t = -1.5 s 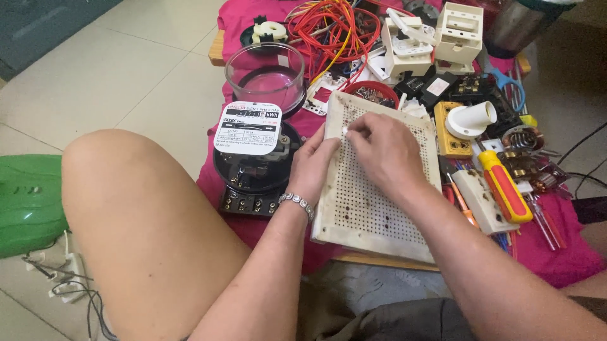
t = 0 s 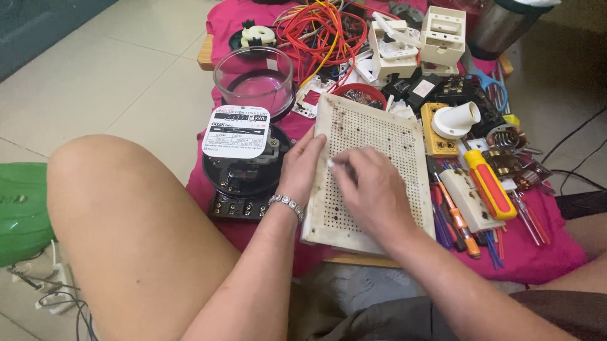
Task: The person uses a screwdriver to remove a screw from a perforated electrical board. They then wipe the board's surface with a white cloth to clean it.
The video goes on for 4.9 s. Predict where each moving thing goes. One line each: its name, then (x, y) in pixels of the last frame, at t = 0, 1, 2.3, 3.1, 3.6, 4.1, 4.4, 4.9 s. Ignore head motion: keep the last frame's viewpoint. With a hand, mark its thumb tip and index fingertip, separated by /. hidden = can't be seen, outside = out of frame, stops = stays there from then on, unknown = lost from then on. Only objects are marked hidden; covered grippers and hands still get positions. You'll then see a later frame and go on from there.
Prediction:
cream perforated electrical board: (369, 176) (370, 175) (370, 174) (372, 173) (360, 155) (361, 154) (367, 159) (370, 160)
small white cloth wad: (331, 163) (401, 163) (391, 147) (399, 137) (412, 138) (421, 123) (429, 128) (432, 128)
left hand: (327, 137)/(319, 125) (337, 143)/(321, 121) (334, 145)/(319, 124) (336, 144)/(317, 117) (322, 130)/(300, 101) (320, 130)/(300, 103) (326, 133)/(311, 102) (327, 133)/(312, 103)
right hand: (339, 167)/(336, 161) (405, 171)/(409, 171) (397, 151)/(392, 149) (404, 137)/(406, 134) (416, 135)/(413, 126) (429, 128)/(426, 119) (434, 131)/(435, 124) (432, 133)/(436, 128)

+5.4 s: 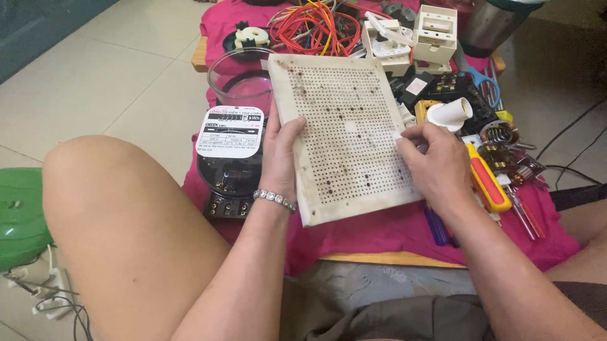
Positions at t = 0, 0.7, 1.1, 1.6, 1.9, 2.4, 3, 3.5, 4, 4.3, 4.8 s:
cream perforated electrical board: (345, 133) (355, 130) (359, 127) (359, 130) (360, 133) (360, 125) (362, 126) (358, 126) (357, 127) (362, 126) (361, 129)
small white cloth wad: (397, 136) (352, 143) (362, 130) (346, 133) (325, 109) (311, 99) (310, 73) (305, 78) (308, 139) (329, 156) (327, 157)
left hand: (302, 117)/(275, 93) (320, 115)/(292, 89) (320, 115)/(294, 91) (305, 110)/(297, 94) (300, 110)/(299, 93) (299, 110)/(301, 92) (301, 114)/(308, 97) (299, 115)/(309, 98) (295, 110)/(297, 93) (315, 107)/(299, 89) (307, 109)/(295, 93)
right hand: (401, 144)/(403, 138) (355, 152)/(355, 145) (370, 138)/(371, 130) (353, 141)/(352, 133) (331, 107)/(331, 105) (318, 102)/(318, 98) (317, 76)/(316, 72) (314, 81)/(315, 80) (318, 145)/(315, 138) (336, 160)/(333, 151) (334, 164)/(334, 154)

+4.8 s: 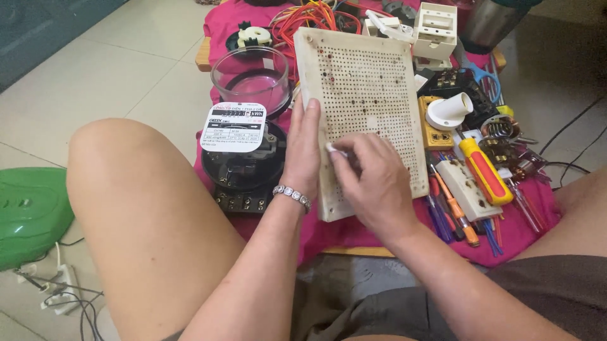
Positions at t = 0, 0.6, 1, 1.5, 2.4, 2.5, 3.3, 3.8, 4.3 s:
small white cloth wad: (330, 147) (376, 119) (366, 119) (345, 130) (353, 127) (350, 130) (358, 117) (358, 92) (361, 83)
left hand: (309, 100)/(297, 87) (337, 112)/(302, 82) (335, 114)/(306, 84) (336, 112)/(306, 84) (332, 100)/(312, 80) (334, 101)/(311, 81) (342, 106)/(315, 78) (334, 101)/(312, 77) (314, 100)/(312, 81)
right hand: (336, 153)/(336, 145) (387, 121)/(387, 118) (371, 124)/(374, 118) (345, 136)/(342, 114) (362, 132)/(359, 117) (363, 131)/(355, 119) (365, 121)/(364, 111) (365, 94)/(363, 88) (367, 81)/(367, 78)

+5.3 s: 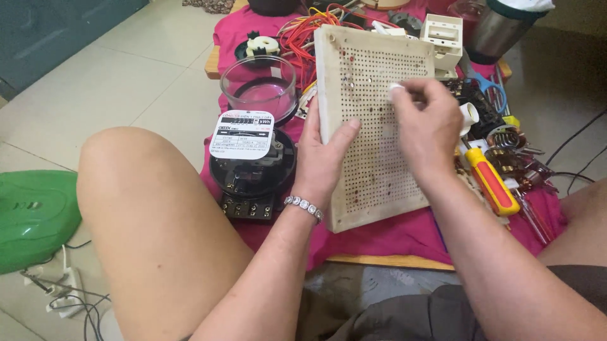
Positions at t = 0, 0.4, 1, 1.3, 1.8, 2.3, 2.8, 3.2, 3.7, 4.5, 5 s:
small white cloth wad: (395, 89) (431, 99) (409, 120) (404, 116) (418, 99) (407, 94) (416, 94) (412, 93) (408, 118) (415, 122) (417, 120)
right hand: (402, 89)/(401, 88) (435, 101)/(439, 98) (413, 121)/(417, 116) (406, 121)/(411, 115) (420, 104)/(424, 98) (409, 100)/(413, 94) (418, 97)/(423, 93) (412, 97)/(417, 92) (411, 123)/(413, 118) (418, 123)/(423, 119) (421, 121)/(425, 118)

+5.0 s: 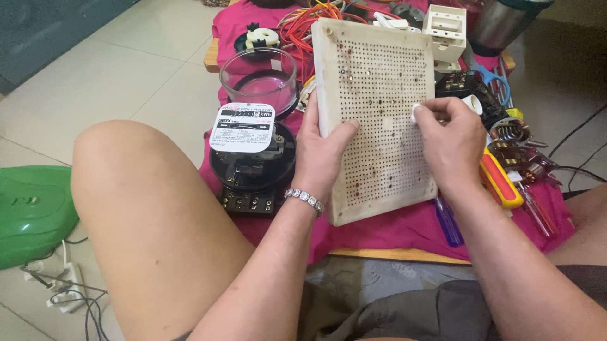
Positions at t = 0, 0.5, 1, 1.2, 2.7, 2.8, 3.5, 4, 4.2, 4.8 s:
cream perforated electrical board: (378, 119) (381, 118) (381, 118) (380, 118) (371, 124) (372, 125) (369, 121) (375, 121) (369, 99) (358, 86)
small white cloth wad: (415, 112) (389, 105) (391, 99) (412, 103) (398, 148) (405, 146) (387, 152) (426, 140) (401, 155) (400, 157)
left hand: (355, 123)/(318, 83) (360, 122)/(322, 81) (360, 122)/(322, 80) (357, 122)/(320, 81) (346, 125)/(308, 90) (346, 126)/(309, 90) (345, 121)/(312, 88) (337, 117)/(320, 104) (325, 109)/(310, 90) (328, 102)/(302, 76)
right hand: (420, 113)/(423, 110) (394, 110)/(395, 104) (397, 99)/(399, 96) (417, 104)/(421, 102) (400, 153)/(402, 148) (414, 148)/(412, 145) (391, 158)/(390, 152) (430, 139)/(434, 137) (406, 157)/(408, 151) (405, 160)/(407, 155)

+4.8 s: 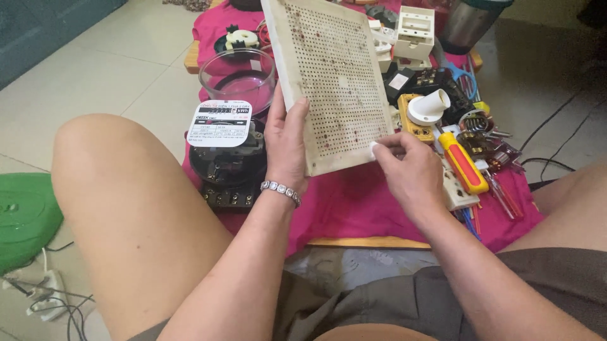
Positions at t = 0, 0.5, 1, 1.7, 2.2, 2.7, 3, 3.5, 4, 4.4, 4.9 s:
cream perforated electrical board: (331, 81) (328, 76) (333, 78) (351, 76) (332, 72) (329, 72) (330, 74) (338, 72) (334, 73) (320, 71) (316, 67)
small white cloth wad: (374, 149) (391, 143) (398, 140) (424, 114) (393, 127) (366, 129) (346, 142) (340, 149) (344, 146) (329, 157) (326, 162)
left hand: (302, 96)/(278, 73) (291, 93)/(270, 72) (292, 94)/(274, 73) (253, 111)/(310, 96) (373, 131)/(352, 123) (318, 111)/(314, 111) (313, 110)/(309, 114) (320, 112)/(313, 115) (314, 109)/(310, 112) (301, 103)/(298, 107) (300, 101)/(296, 106)
right hand: (378, 151)/(381, 146) (396, 146)/(399, 143) (401, 140)/(405, 136) (431, 110)/(431, 110) (403, 130)/(400, 128) (369, 129)/(374, 122) (348, 146)/(352, 141) (341, 155)/(343, 147) (349, 151)/(351, 144) (332, 164)/(335, 158) (332, 169)/(330, 162)

